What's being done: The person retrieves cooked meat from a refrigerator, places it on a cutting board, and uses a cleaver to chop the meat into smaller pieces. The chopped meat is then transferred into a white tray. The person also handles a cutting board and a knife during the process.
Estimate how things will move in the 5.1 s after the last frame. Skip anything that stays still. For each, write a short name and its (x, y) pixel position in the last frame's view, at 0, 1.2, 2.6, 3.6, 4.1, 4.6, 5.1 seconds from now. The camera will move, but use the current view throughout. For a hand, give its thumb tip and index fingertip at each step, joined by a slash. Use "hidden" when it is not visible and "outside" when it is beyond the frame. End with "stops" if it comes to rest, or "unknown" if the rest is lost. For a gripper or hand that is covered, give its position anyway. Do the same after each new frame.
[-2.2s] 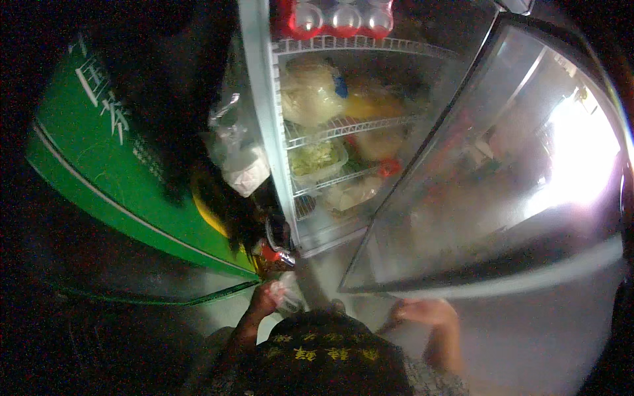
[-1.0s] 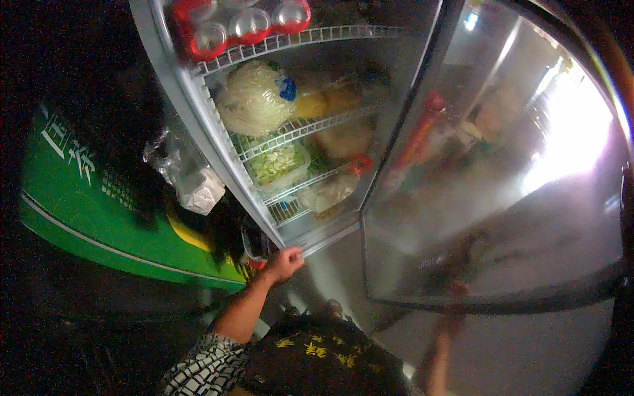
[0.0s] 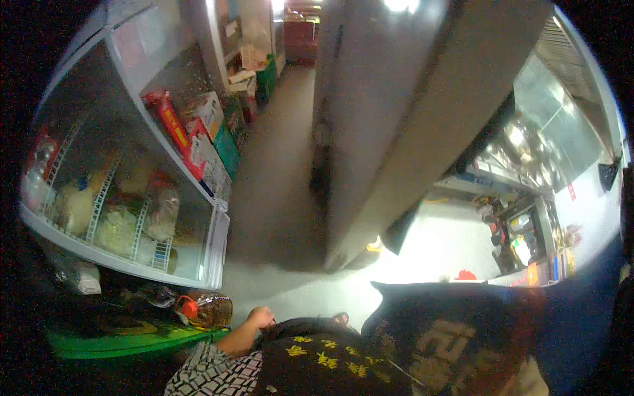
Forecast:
thin translucent plastic bag: hidden hidden hidden hidden outside (515, 376) (535, 349)
left hand: (272, 316)/(267, 318) (431, 349)/(432, 348) outside outside outside (520, 371)/(513, 368) (496, 395)/(493, 395)

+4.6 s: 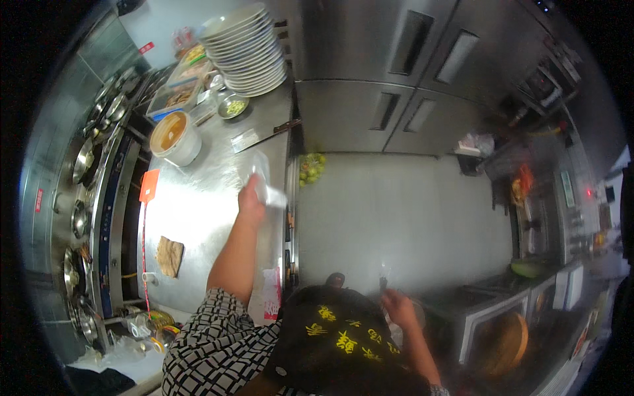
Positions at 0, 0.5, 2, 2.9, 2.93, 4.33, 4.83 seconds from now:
thin translucent plastic bag: (266, 186) (453, 205) stops
round wooden cutting board: (498, 348) (498, 348) (498, 348) (498, 349) (498, 350) (526, 321) (477, 323)
left hand: (255, 179)/(259, 183) (318, 194)/(315, 199) (434, 211)/(433, 212) (483, 328)/(469, 331) (483, 328)/(470, 332) (494, 346)/(480, 347) (440, 352)/(430, 348)
right hand: (384, 299)/(388, 291) (374, 242)/(375, 242) (450, 333)/(442, 339) (453, 387)/(445, 387) (452, 386)/(444, 387) (486, 284)/(464, 279) (464, 285)/(443, 277)

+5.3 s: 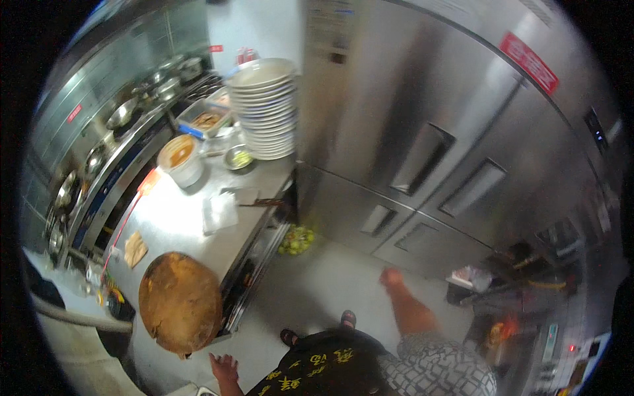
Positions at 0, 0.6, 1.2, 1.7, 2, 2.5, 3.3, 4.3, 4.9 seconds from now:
stainless steel refrigerator door: (515, 168) (493, 170) (537, 281) (548, 233) (548, 233) (548, 233) (548, 233) (548, 233) hidden
white plastic tray of cooked meat: hidden hidden hidden hidden hidden hidden hidden (492, 197) (425, 245)
left hand: (198, 365)/(210, 361) (262, 313)/(263, 317) (294, 275)/(293, 280) (389, 236)/(386, 236) (408, 229)/(405, 231) (421, 223)/(417, 221) (431, 231)/(426, 229) (461, 202)/(456, 204) (411, 254)/(407, 255)
right hand: (365, 279)/(365, 276) (438, 180)/(430, 185) (471, 361)/(467, 356) (469, 265)/(463, 265) (477, 256)/(471, 256) (477, 253)/(471, 254) (475, 183)/(471, 180) (492, 235)/(493, 233) (440, 304)/(436, 295)

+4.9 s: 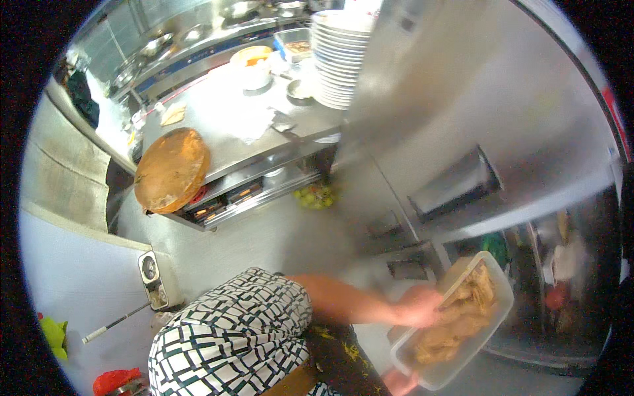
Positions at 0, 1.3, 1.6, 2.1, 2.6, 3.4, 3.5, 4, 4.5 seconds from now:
thin translucent plastic bag: (254, 123) (254, 123) (254, 123) (254, 123) (255, 112) (280, 94) stops
round wooden cutting board: (171, 170) (171, 170) (186, 183) (187, 176) (181, 171) stops
white plastic tray of cooked meat: (454, 320) (206, 99) (198, 105) stops
steel cleaver: (283, 125) hidden hidden (288, 119) (292, 114) hidden hidden hidden (243, 121)
left hand: (436, 311)/(433, 307) (179, 131)/(184, 138) (154, 200)/(152, 211) (157, 188)/(150, 195) (250, 128)/(247, 128) (201, 99)/(194, 101) (202, 100)/(195, 101) (209, 98)/(204, 94) (178, 159)/(173, 167)
right hand: (415, 375)/(424, 360) (229, 99)/(231, 100) (222, 114)/(224, 114) (280, 128)/(286, 123) (309, 138)/(313, 130) (326, 160)/(330, 158) (326, 162)/(331, 159) (321, 164)/(326, 160) (262, 145)/(266, 140)

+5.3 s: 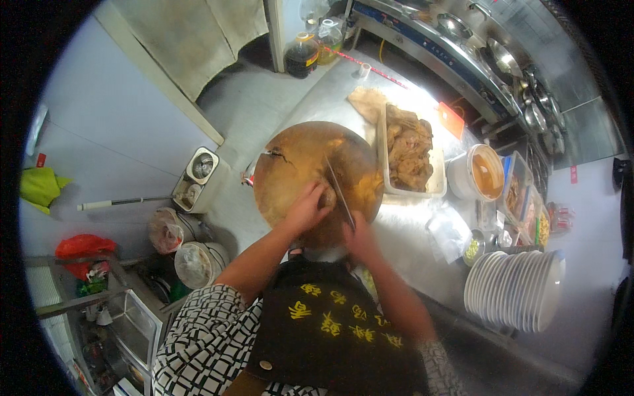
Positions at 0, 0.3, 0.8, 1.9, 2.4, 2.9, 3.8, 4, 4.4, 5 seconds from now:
round wooden cutting board: (318, 184) (318, 184) (318, 184) (318, 184) (318, 184) (318, 184) (305, 185) (300, 176) (311, 166) (311, 166)
steel cleaver: (339, 191) (336, 185) (313, 185) (301, 187) (306, 191) (309, 197) (356, 177) (338, 138) (381, 144) (424, 255)
brown cooked meat piece: (326, 196) (322, 191) (291, 201) hidden hidden hidden (318, 144) stops
left hand: (327, 209)/(325, 184) (327, 203)/(323, 178) (297, 207)/(292, 189) (294, 146)/(293, 149) (295, 150)/(294, 154) (300, 153)/(294, 156) (257, 189)/(249, 177) (265, 207)/(251, 197) (301, 213)/(296, 181) (364, 156)/(367, 138)
right hand: (346, 223)/(352, 215) (345, 220)/(352, 214) (322, 222)/(330, 214) (303, 215)/(314, 209) (309, 218)/(323, 214) (314, 224)/(325, 220) (356, 210)/(363, 196) (351, 171)/(359, 154) (380, 187)/(390, 170) (408, 287)/(414, 283)

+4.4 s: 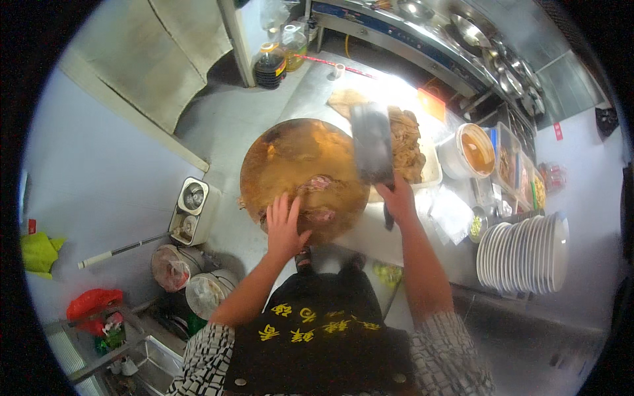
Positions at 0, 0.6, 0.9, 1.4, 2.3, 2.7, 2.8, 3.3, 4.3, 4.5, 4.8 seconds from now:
steel cleaver: (371, 145) (432, 242) (435, 249) (428, 247) (393, 222) (435, 243) (441, 250) (436, 235) (432, 232) (446, 245) (443, 246)
slender cooked meat piece: hidden hidden hidden (377, 139) (293, 212) (294, 199) (294, 199) hidden hidden hidden hidden
left hand: (305, 228)/(294, 198) (355, 158)/(355, 140) (389, 145)/(384, 135) (381, 162)/(383, 150) (331, 206)/(321, 186) (392, 174)/(389, 172) (397, 173)/(396, 172) (390, 149)/(385, 152) (378, 148)/(374, 140) (376, 136)/(373, 132) (365, 122)/(361, 122)
right hand: (379, 187)/(384, 169) (423, 277)/(427, 271) (426, 283)/(429, 276) (418, 280)/(421, 276) (394, 257)/(393, 259) (424, 274)/(423, 278) (428, 278)/(427, 283) (424, 268)/(423, 269) (421, 264)/(420, 267) (433, 274)/(432, 279) (429, 277)/(428, 281)

